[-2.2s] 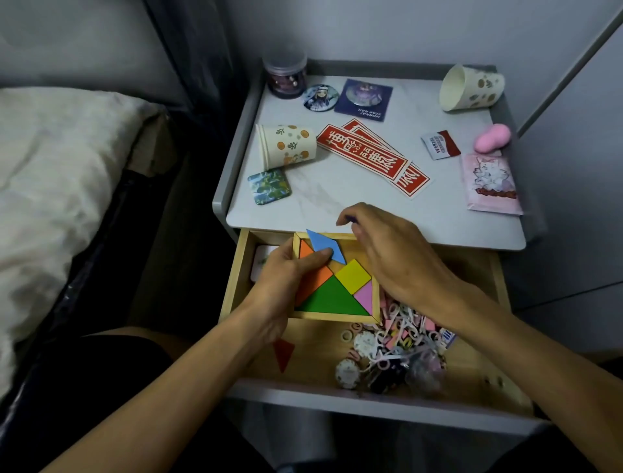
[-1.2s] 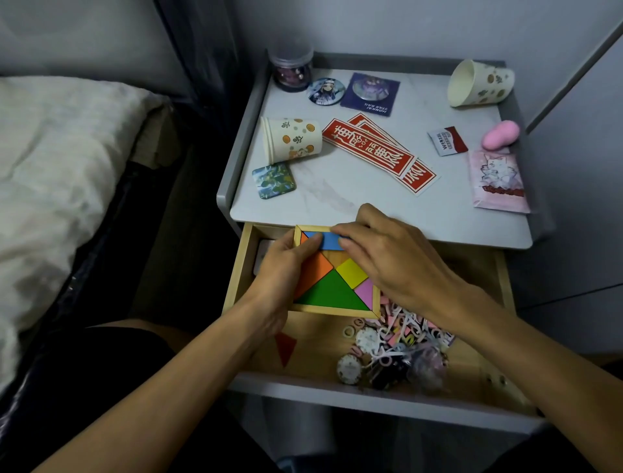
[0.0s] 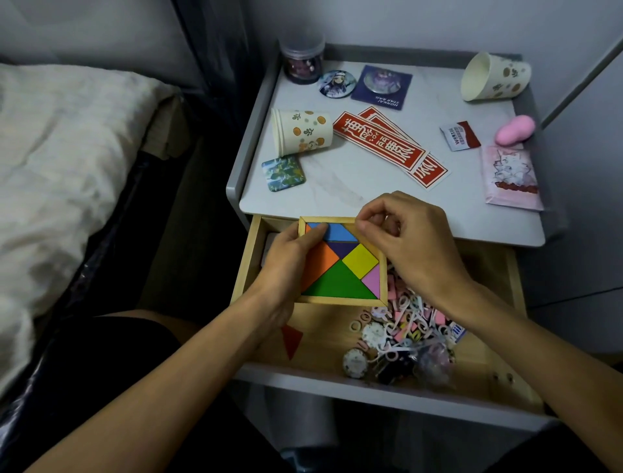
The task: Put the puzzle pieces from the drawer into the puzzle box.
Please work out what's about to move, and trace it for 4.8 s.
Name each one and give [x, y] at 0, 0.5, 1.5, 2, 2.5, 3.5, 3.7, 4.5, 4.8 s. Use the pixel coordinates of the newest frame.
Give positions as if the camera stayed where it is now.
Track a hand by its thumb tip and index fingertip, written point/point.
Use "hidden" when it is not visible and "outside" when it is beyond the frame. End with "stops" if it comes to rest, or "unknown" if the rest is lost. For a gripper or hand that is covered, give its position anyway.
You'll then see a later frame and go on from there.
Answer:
wooden tangram tray: [342, 261] [250, 224] [285, 242] [324, 270] [323, 268] [332, 252] [331, 255] [327, 260] [320, 273]
blue parallelogram piece: [334, 232] [226, 209] [267, 219] [317, 240] [315, 239] [327, 225] [327, 228] [323, 235] [317, 249]
small purple triangle piece: [342, 249] [244, 212] [279, 229] [326, 255] [324, 253] [333, 239] [333, 244] [327, 249] [322, 265]
red triangle piece: [291, 339] [291, 339] [345, 289] [354, 240] [349, 244] [360, 230] [359, 234] [354, 242] [346, 258]
left hand: [327, 226]/[333, 226] [244, 213]/[233, 207] [296, 241]/[271, 219] [337, 273]/[319, 237] [336, 269]/[318, 235] [323, 274]/[308, 241] [324, 277]/[312, 242] [313, 272]/[309, 247] [302, 271]/[294, 254]
right hand: [358, 222]/[358, 222] [317, 314]/[309, 305] [339, 277]/[340, 282] [352, 235]/[353, 228] [351, 233]/[360, 222] [348, 255]/[347, 239] [346, 275]/[345, 251] [353, 256]/[346, 263] [346, 274]/[345, 279]

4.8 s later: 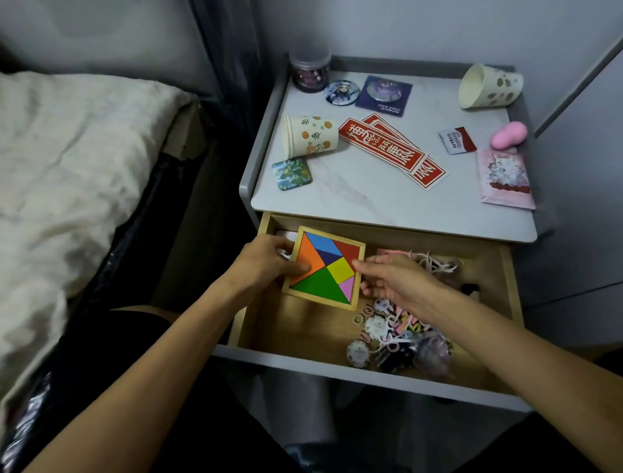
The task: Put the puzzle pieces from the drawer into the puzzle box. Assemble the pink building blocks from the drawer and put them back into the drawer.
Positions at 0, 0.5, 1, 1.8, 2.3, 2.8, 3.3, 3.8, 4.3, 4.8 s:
wooden tangram tray: [326, 267] [302, 306] [292, 301] stops
blue parallelogram piece: [323, 244] [298, 285] [290, 281] stops
small purple triangle piece: [328, 257] [303, 296] [293, 292] stops
red triangle piece: [350, 252] [323, 289] [312, 285] stops
long pink notched block: [394, 253] [394, 253] [394, 253] [394, 253] [394, 253] [393, 253] [392, 254] [391, 255] [391, 249] [383, 270]
left hand: [309, 264]/[302, 249] [254, 241]/[245, 242] [256, 246]/[254, 249] [257, 248]/[252, 244] [266, 242]/[259, 232] [381, 265]/[408, 247] [384, 254]/[393, 244] [396, 250]/[387, 248] [391, 247]/[386, 254] [381, 273]/[381, 270]
right hand: [350, 267]/[349, 272] [328, 310]/[329, 314] [313, 298]/[318, 304] [302, 331]/[305, 290] [328, 315]/[329, 303] [433, 318]/[404, 284] [443, 279]/[441, 274] [445, 274]/[430, 252] [437, 312]/[426, 291] [430, 300]/[417, 283]

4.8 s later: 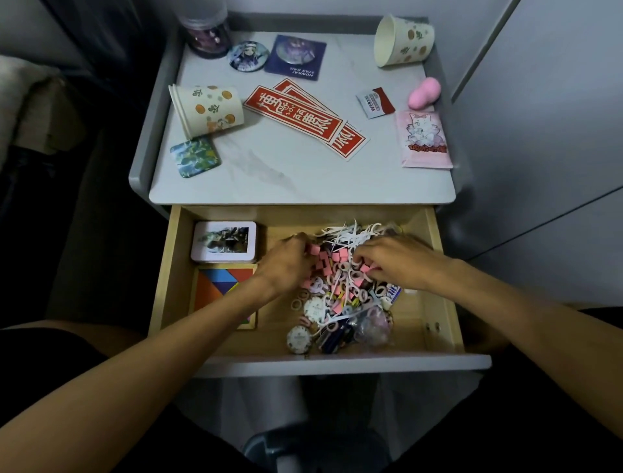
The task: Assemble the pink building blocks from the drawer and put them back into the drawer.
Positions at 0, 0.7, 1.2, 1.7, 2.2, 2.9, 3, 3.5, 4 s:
long pink notched block: [313, 251] [290, 240] [312, 256] [314, 247] [307, 240] [299, 263] [301, 272] [298, 265] [295, 262]
long pink notched block: [368, 266] [370, 264] [366, 265] [369, 263] [325, 249] [318, 262] stops
left hand: [313, 253]/[314, 250] [295, 241]/[294, 247] [316, 266]/[315, 253] [312, 258]/[323, 257] [326, 259]/[324, 245] [313, 284]/[308, 270] [317, 294]/[313, 275] [308, 278]/[306, 267] [305, 273]/[304, 267]
right hand: [365, 273]/[352, 258] [377, 270]/[362, 255] [389, 271]/[370, 270] [378, 266]/[371, 260] [329, 245]/[324, 241] [360, 273]/[344, 241] [358, 269]/[346, 240] [358, 277]/[344, 262] [350, 264]/[348, 262]

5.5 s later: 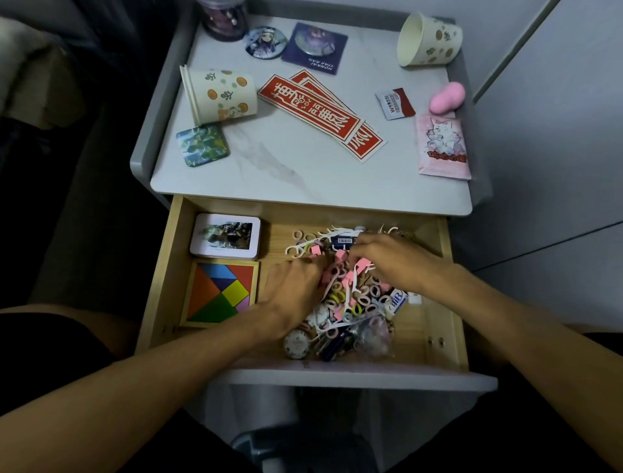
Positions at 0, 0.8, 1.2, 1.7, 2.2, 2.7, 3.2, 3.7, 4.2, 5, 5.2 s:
long pink notched block: [315, 253] [309, 241] [296, 235] [289, 232] [277, 221] [269, 215] [296, 224] [304, 232] [298, 225] [301, 231] [297, 232]
long pink notched block: hidden [324, 234] [324, 233] [320, 232] [307, 216] [315, 197] [317, 202] [311, 211] [309, 209] [311, 214] [307, 217]
long pink notched block: [356, 271] [358, 260] [355, 257] [355, 249] [339, 232] [344, 224] [347, 225] [343, 231] [347, 227] [348, 227] [356, 218]
left hand: [314, 276]/[328, 255] [332, 230]/[330, 244] [318, 216]/[321, 236] [305, 205]/[322, 229] [294, 189]/[316, 219] [269, 183]/[298, 196] [293, 203]/[298, 216] [295, 210]/[304, 210] [279, 194]/[295, 206] [286, 206]/[294, 203] [282, 207]/[292, 208]
right hand: [375, 265]/[345, 259] [361, 261]/[349, 256] [355, 263]/[347, 252] [347, 237]/[331, 225] [300, 239]/[303, 234] [319, 217]/[309, 213] [318, 221]/[311, 211] [312, 230]/[303, 214] [316, 224]/[315, 206] [317, 229]/[314, 217] [333, 226]/[331, 203]

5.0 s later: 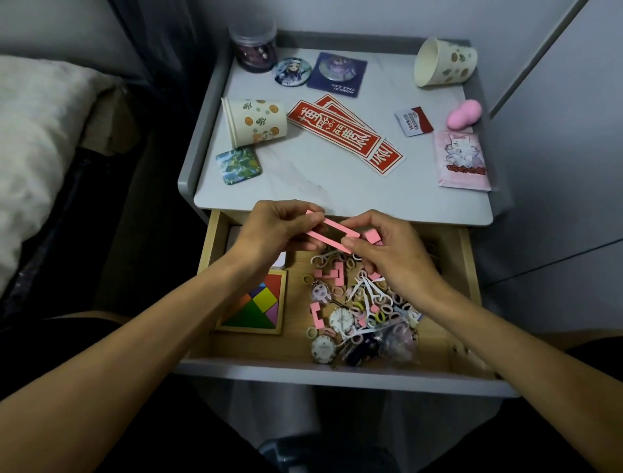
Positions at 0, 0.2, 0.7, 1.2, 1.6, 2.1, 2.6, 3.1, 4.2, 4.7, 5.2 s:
long pink notched block: [329, 242] [325, 243] [331, 260] [336, 261] [334, 262] [319, 251] [299, 257] [257, 290] [231, 355] stops
long pink notched block: [338, 226] [333, 229] [340, 245] [342, 247] [339, 247] [328, 237] [305, 242] [262, 277] [234, 340] stops
long pink notched block: [373, 237] [380, 229] [366, 212] [335, 231] [333, 231] [332, 227] [307, 230] [266, 267] [233, 332] stops
left hand: [315, 219]/[322, 216] [311, 219]/[320, 221] [321, 235]/[327, 239] [327, 238]/[334, 235] [323, 236]/[333, 237] [311, 227]/[321, 228] [286, 230]/[297, 237] [240, 234]/[228, 253] [232, 249]/[213, 243] [233, 252]/[217, 242] [222, 230]/[207, 223]
right hand: [343, 240]/[341, 228] [358, 236]/[356, 216] [376, 216]/[363, 198] [341, 236]/[327, 214] [337, 238]/[326, 217] [332, 255]/[334, 220] [316, 272]/[319, 226] [275, 299]/[272, 258] [251, 327]/[235, 324] [250, 329]/[232, 328] [291, 308]/[266, 301]

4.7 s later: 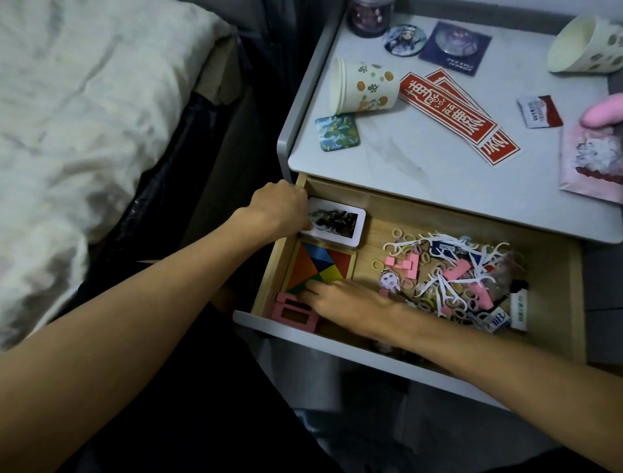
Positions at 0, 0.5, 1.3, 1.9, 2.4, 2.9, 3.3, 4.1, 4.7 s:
short pink notched block: [389, 305] [389, 305] [395, 299] [405, 245] [404, 226] [401, 214] [403, 213] [390, 221] [411, 240]
short pink notched block: [397, 262] [398, 258] [400, 252] [434, 237] [422, 235] [415, 231] [418, 230] [417, 232] [422, 227]
short pink notched block: [413, 266] [413, 266] [415, 266] [452, 252] [442, 237] [448, 235] hidden hidden [460, 263]
left hand: [313, 221]/[298, 209] [308, 197]/[295, 187] [378, 284]/[396, 285] [397, 255]/[393, 252] [408, 227]/[416, 223] [407, 226]/[408, 212] [408, 227]/[410, 211] [387, 211]/[398, 216] [395, 230]/[407, 230]
right hand: [317, 299]/[298, 295] [363, 288]/[338, 276] [412, 272]/[398, 256] [456, 241]/[440, 242] [445, 223]/[416, 226] [443, 221]/[431, 224] [438, 225]/[420, 232] [431, 230]/[420, 243] [436, 226]/[422, 238]

